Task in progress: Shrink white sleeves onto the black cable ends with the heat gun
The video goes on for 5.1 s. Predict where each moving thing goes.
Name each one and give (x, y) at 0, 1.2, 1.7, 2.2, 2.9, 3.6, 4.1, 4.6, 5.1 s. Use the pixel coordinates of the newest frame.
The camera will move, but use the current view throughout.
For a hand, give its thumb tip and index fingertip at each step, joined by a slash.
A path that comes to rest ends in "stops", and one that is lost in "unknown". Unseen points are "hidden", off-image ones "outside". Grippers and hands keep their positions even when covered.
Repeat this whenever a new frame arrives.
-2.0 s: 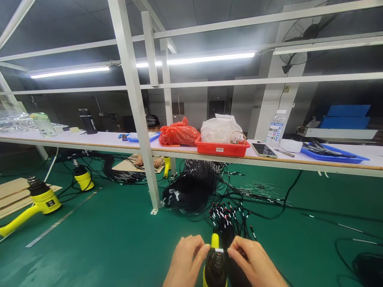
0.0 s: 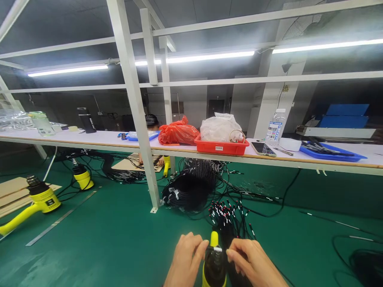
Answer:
black cable with white sleeve: hidden hidden (202, 285) (219, 262) (219, 248) (218, 245) stops
right hand: (228, 249)/(232, 266) (253, 251)/(249, 243) (242, 264)/(233, 250) (229, 260)/(239, 275) (226, 245)/(234, 257) (229, 246)/(232, 257) (230, 245)/(234, 257) stops

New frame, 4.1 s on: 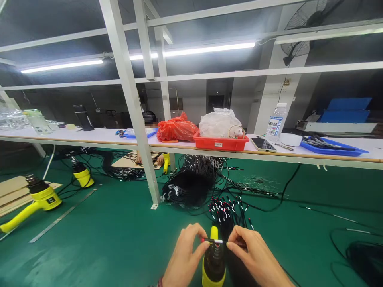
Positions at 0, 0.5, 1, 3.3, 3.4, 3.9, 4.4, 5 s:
black cable with white sleeve: hidden hidden hidden (216, 265) (216, 261) (218, 247) (217, 242) (217, 241)
left hand: (206, 239)/(206, 244) (206, 237)/(205, 249) (207, 237)/(206, 246) (210, 267)/(207, 274) (209, 261)/(202, 272) (205, 240)/(202, 255) (207, 238)/(204, 251) (205, 235)/(204, 250)

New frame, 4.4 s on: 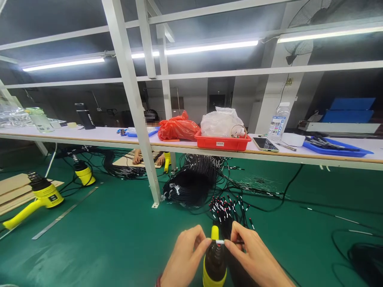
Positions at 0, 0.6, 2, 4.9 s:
left hand: (209, 237)/(205, 250) (207, 235)/(205, 250) (208, 237)/(205, 249) (211, 261)/(210, 270)

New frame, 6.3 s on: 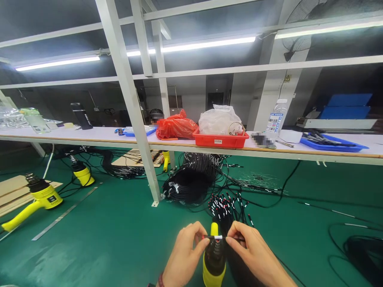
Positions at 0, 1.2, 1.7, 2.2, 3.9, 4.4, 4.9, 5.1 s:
black cable with white sleeve: hidden hidden hidden hidden (215, 276) (222, 256) (218, 241) (218, 240)
left hand: (208, 237)/(207, 243) (206, 234)/(205, 243) (205, 232)/(203, 246) (205, 231)/(202, 247) (200, 268)/(198, 275) (212, 259)/(209, 266) (207, 233)/(203, 252) (207, 231)/(202, 252)
right hand: (227, 235)/(231, 245) (230, 237)/(233, 250) stops

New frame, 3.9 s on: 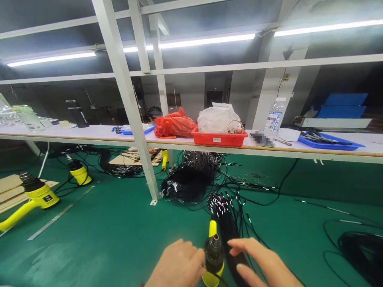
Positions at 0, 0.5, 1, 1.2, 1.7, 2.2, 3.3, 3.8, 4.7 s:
black cable with white sleeve: (214, 273) (221, 254) (217, 238) (216, 238) (216, 235) (216, 234) (216, 235) (215, 233) (215, 237)
left hand: (198, 266)/(197, 272) (210, 257)/(208, 263) (205, 231)/(202, 250) (206, 230)/(200, 250) (206, 231)/(204, 243) (205, 231)/(203, 244) (206, 232)/(205, 242) (205, 231)/(205, 239) (205, 233)/(204, 247)

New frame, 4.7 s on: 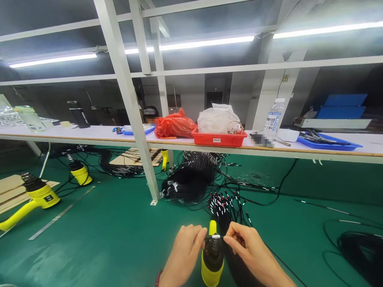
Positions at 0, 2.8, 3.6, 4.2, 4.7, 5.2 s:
black cable with white sleeve: hidden (221, 253) (217, 235) stops
left hand: (205, 231)/(205, 245) (211, 256)/(208, 266) (208, 232)/(204, 245) (206, 229)/(204, 244) stops
right hand: (225, 235)/(231, 248) (234, 251)/(237, 262) (225, 234)/(230, 244) stops

